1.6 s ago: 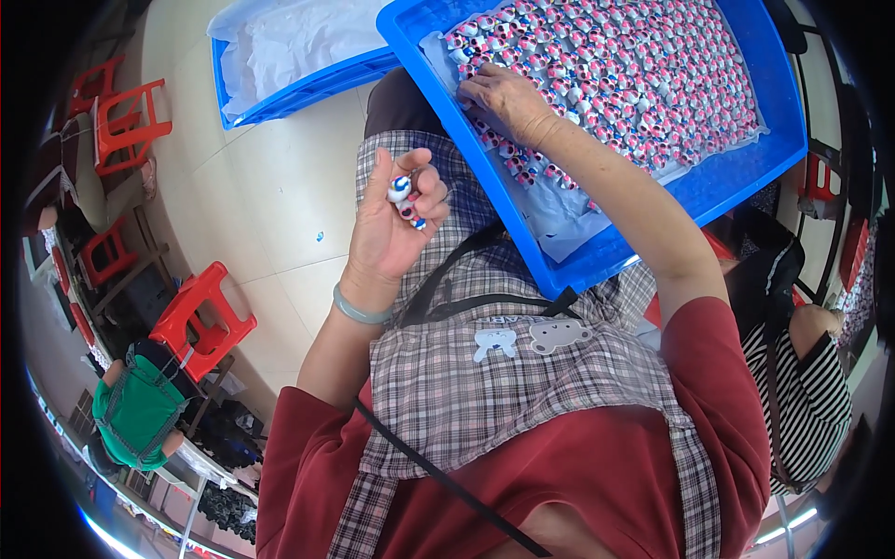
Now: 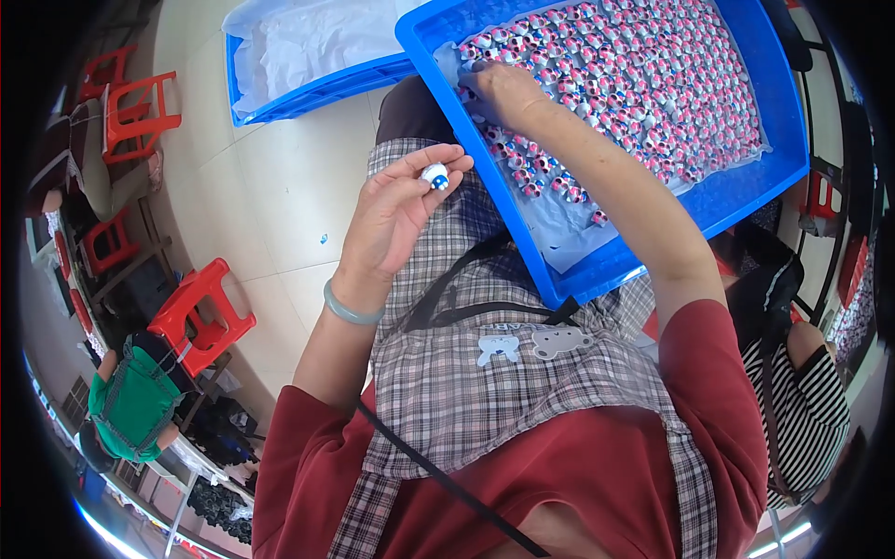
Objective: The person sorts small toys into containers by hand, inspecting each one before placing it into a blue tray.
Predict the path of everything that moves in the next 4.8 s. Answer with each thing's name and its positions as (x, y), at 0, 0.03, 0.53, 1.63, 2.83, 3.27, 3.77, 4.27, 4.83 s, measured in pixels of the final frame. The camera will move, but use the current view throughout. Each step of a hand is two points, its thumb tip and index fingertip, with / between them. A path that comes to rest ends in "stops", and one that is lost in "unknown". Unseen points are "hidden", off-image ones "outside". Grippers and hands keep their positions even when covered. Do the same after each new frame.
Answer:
small white, pink and blue toy figure: (435, 176) (435, 176) (445, 166) (476, 144) (466, 50) hidden hidden hidden hidden
left hand: (434, 171)/(452, 149) (434, 172)/(451, 149) (432, 165)/(447, 146) (471, 148)/(464, 134) (429, 171)/(435, 160) (430, 163)/(433, 149) (394, 149)/(399, 137) (415, 166)/(400, 141) (405, 175)/(396, 169)
right hand: (476, 101)/(470, 82) (478, 104)/(471, 85) (474, 100)/(461, 82) (474, 159)/(463, 126) (466, 80)/(452, 64) (522, 95)/(511, 80) (841, 156)/(842, 150) (842, 131)/(846, 134) (712, 70)/(710, 70)

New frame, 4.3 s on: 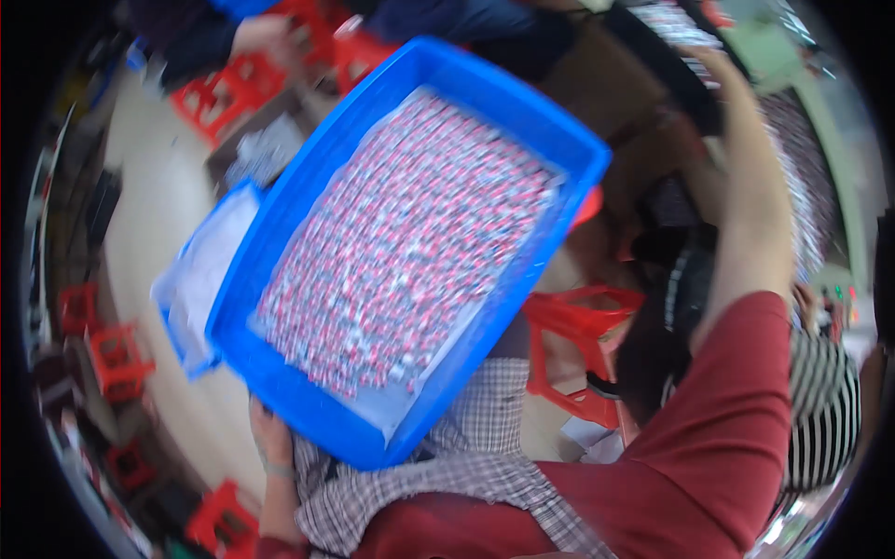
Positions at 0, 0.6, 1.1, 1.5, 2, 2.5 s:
handful of small toy figures: hidden hidden hidden hidden (595, 62) (339, 402)
left hand: (279, 395)/(268, 379) (285, 398)/(279, 395) (288, 397)/(282, 396) (281, 393)/(274, 384) (268, 342)/(275, 324) (319, 377)/(348, 362)
right hand: (653, 59)/(662, 56) (508, 138)/(512, 137) unknown

